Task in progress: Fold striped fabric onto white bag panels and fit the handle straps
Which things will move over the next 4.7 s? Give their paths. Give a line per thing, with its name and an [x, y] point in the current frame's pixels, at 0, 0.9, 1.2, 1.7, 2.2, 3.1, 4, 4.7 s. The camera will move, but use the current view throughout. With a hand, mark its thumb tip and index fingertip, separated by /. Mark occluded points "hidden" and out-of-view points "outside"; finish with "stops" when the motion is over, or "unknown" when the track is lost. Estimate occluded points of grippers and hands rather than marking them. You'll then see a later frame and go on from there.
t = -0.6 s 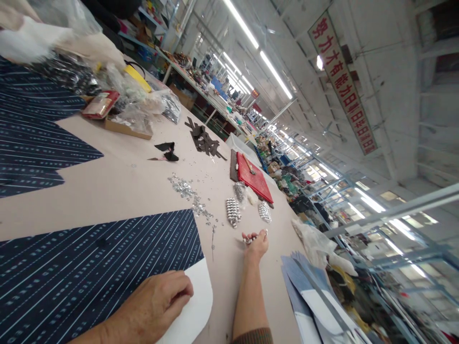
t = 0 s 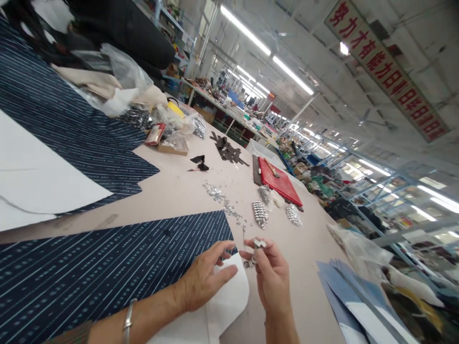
navy striped and white bag panel with strap: [133, 282] [133, 282] [133, 282] [133, 282] [128, 309] [123, 315] outside outside
bunch of silver metal snaps: [255, 250] outside outside outside [79, 283] [117, 237] [136, 295] [144, 292]
left hand: [234, 268]/[237, 250] outside outside outside [100, 288]/[95, 298] [125, 258]/[110, 251] [123, 343]/[125, 329] [138, 342]/[137, 331]
right hand: [257, 249]/[256, 242] outside/[170, 341] outside outside [178, 334]/[173, 324] outside outside [159, 327]/[162, 326]

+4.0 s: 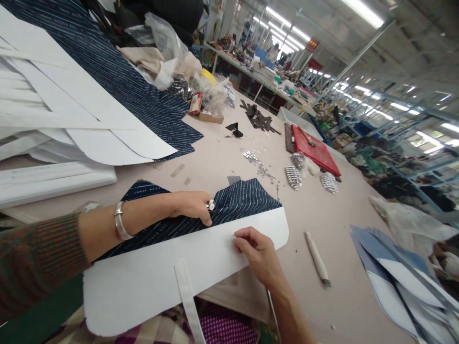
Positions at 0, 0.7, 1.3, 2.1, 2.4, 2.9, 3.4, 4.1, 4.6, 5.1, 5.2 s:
navy striped and white bag panel with strap: [190, 247] [179, 261] [179, 261] [181, 261] [181, 259] [179, 263] [212, 214] [203, 240] [199, 249] [193, 259] [192, 262]
bunch of silver metal snaps: [211, 204] [214, 205] [214, 207] [215, 213] [219, 212] [220, 219] hidden hidden hidden hidden [212, 299]
left hand: [209, 225]/[208, 220] [216, 227]/[214, 223] [216, 228]/[213, 223] [216, 229]/[212, 226] [217, 229]/[214, 226] [226, 228]/[218, 229] [241, 218]/[242, 225] [207, 266]/[223, 260] unknown
right hand: [237, 239]/[236, 238] [225, 226]/[225, 228] [222, 227]/[223, 230] [223, 228]/[226, 233] [223, 228]/[227, 232] [227, 228]/[227, 230] [271, 234]/[261, 214] [256, 303]/[247, 273] [273, 193]/[269, 193] [251, 188]/[249, 190] [252, 187]/[249, 189]

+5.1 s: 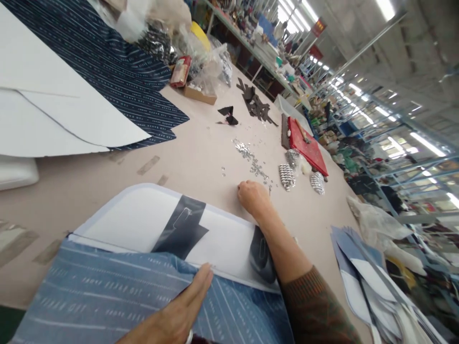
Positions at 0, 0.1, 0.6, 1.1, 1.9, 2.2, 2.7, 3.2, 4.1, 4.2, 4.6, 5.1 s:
navy striped and white bag panel with strap: [169, 268] [166, 274] [171, 268] [175, 269] [184, 270] [187, 271] [182, 267] [175, 267] [173, 266] [173, 264] [170, 265] [177, 259]
bunch of silver metal snaps: hidden outside [191, 334] [192, 338] [191, 332] [190, 329] [190, 331] [191, 332] hidden hidden hidden hidden
cream-handled hand tool: [303, 270] [303, 270] [303, 270] [303, 270] [303, 270] [302, 260] [278, 286] [249, 273] [252, 275] [253, 277] [243, 291] [211, 258]
right hand: [242, 192]/[239, 193] [243, 191]/[240, 191] [227, 265]/[220, 269] [218, 269]/[210, 270] [303, 252]/[305, 245] [302, 265]/[304, 256] [309, 274]/[303, 286] [274, 250]/[267, 272] [270, 254]/[263, 279] [272, 255]/[265, 280] [237, 266]/[232, 295] [194, 239]/[204, 269]

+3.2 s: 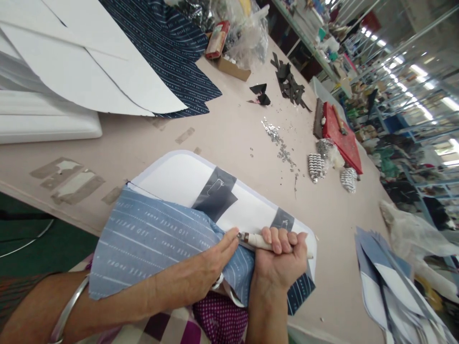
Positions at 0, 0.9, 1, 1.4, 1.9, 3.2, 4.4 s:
navy striped and white bag panel with strap: [204, 227] [202, 227] [203, 225] [198, 226] [205, 223] [238, 229] [333, 231]
bunch of silver metal snaps: [218, 281] hidden hidden hidden hidden [241, 244] [277, 210]
cream-handled hand tool: [274, 246] [277, 244] [278, 247] [267, 246] [229, 221] hidden [341, 342]
left hand: [211, 266]/[238, 244] [216, 268]/[235, 246] [215, 265]/[237, 245] [219, 271]/[245, 246] [221, 267]/[230, 252] [229, 238]/[246, 242] [305, 223]/[289, 219]
right hand: [303, 229]/[292, 249] [301, 232]/[292, 252] [303, 233]/[293, 253] [271, 234]/[265, 257] [231, 202]/[238, 230] unknown

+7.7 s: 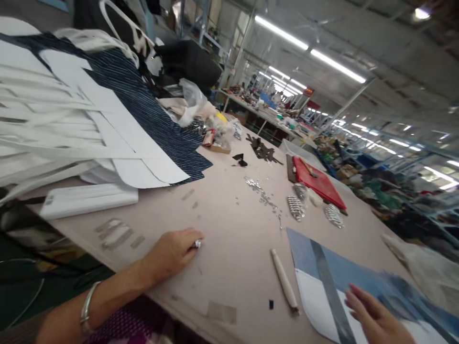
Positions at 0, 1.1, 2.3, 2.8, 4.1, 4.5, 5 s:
navy striped and white bag panel with strap: hidden [127, 131] [198, 193] [231, 237] [227, 233] [228, 230] [226, 233]
bunch of silver metal snaps: [197, 244] [103, 218] [1, 235] [223, 199] [239, 197] [240, 202] [242, 211]
left hand: [197, 244]/[206, 240] [131, 208]/[143, 213] [81, 216]/[90, 215] [228, 203]/[226, 197] [238, 205]/[240, 193] [239, 214]/[238, 203] [245, 224]/[236, 221]
right hand: [352, 292]/[346, 289] [155, 172]/[154, 177] [218, 231]/[208, 233] [281, 301]/[275, 299] [245, 237]/[243, 241] stops

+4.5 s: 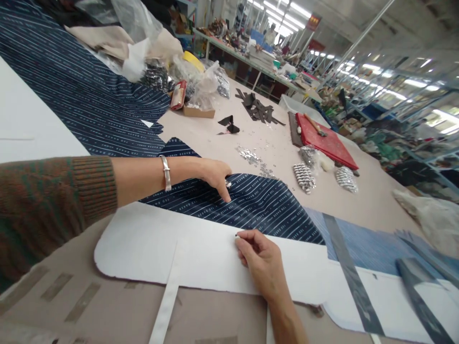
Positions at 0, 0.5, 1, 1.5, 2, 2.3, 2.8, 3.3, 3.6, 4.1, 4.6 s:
navy striped and white bag panel with strap: [215, 227] [212, 234] [207, 234] [210, 235] [213, 235] [213, 233] [215, 235] [215, 237] stops
bunch of silver metal snaps: [229, 184] [233, 199] [239, 203] [237, 208] [241, 215] [245, 222] [240, 222] [233, 221] [236, 226] [232, 223] [232, 223]
left hand: [228, 203]/[227, 185] [238, 220]/[227, 212] [235, 220]/[231, 217] [229, 230]/[229, 224] [228, 229]/[231, 226] [237, 229]/[234, 231] [235, 231]/[231, 232] [229, 229]/[229, 232] [230, 230]/[232, 235] [236, 237]/[227, 233] [234, 236]/[225, 234]

